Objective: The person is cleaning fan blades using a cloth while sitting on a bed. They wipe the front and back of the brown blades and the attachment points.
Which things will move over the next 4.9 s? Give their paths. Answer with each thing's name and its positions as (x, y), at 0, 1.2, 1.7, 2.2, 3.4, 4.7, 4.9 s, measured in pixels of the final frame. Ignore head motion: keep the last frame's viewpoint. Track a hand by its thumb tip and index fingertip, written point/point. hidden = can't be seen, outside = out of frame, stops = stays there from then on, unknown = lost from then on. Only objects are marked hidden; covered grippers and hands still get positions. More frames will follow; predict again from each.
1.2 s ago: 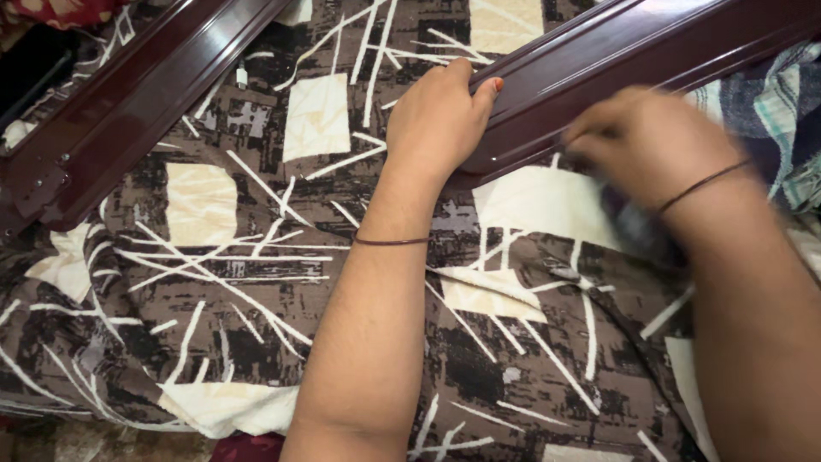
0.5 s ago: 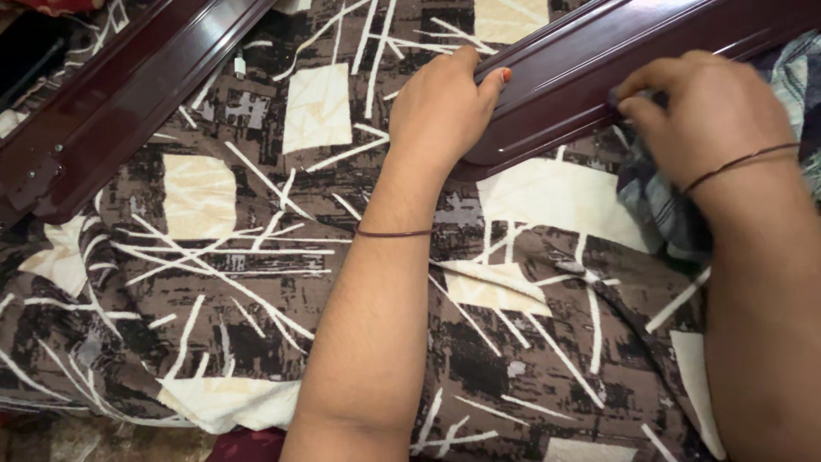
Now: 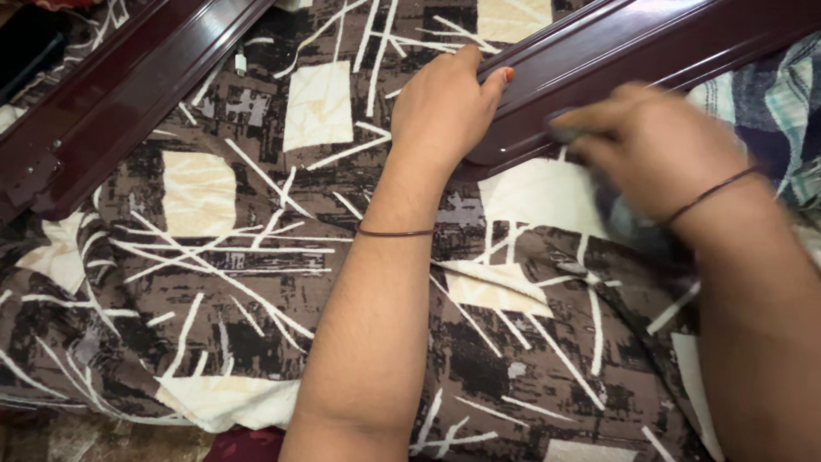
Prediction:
blue and teal plaid cloth: (741, 141) (731, 144) (752, 145) (745, 144) (720, 149) (734, 145) (715, 153)
left hand: (506, 71)/(474, 77) (508, 68)/(481, 75) (500, 72)/(484, 94) (505, 73)/(494, 81) (507, 76)/(496, 82) (501, 25)/(478, 105) (488, 9)/(494, 87)
right hand: (581, 149)/(565, 125) (648, 82)/(638, 35) (617, 112)/(599, 66) (593, 139)/(566, 89) (532, 177)/(507, 135) (583, 117)/(559, 64) (509, 182)/(476, 141)

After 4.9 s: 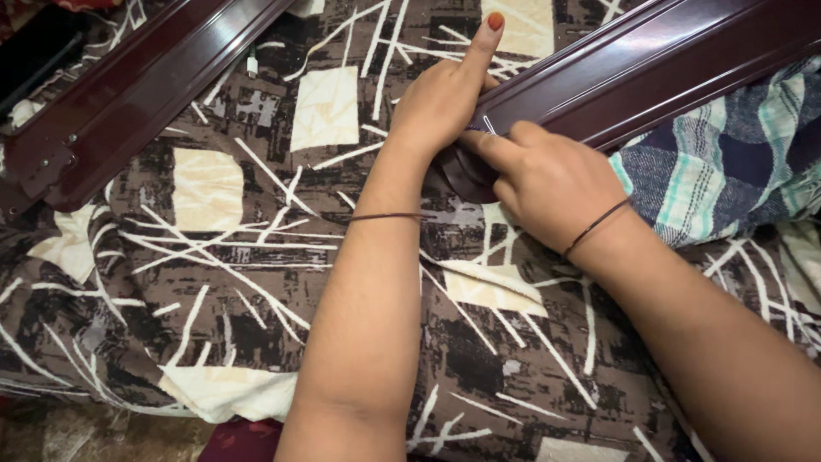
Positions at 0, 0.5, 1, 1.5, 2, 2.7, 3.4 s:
glossy brown fan blade: (634, 71) (643, 74) (642, 71) (644, 73) (640, 73) (637, 77) (618, 65)
left hand: (493, 17)/(498, 93) (507, 22)/(508, 98) (514, 27)/(510, 100) (515, 50)/(514, 93) (527, 87)/(519, 93) (529, 84)/(513, 100) (492, 62)/(483, 70)
right hand: (511, 185)/(480, 145) (513, 182)/(488, 140) (511, 186)/(477, 146) (524, 195)/(480, 154) (550, 181)/(505, 133) (538, 216)/(492, 176) (579, 133)/(539, 101)

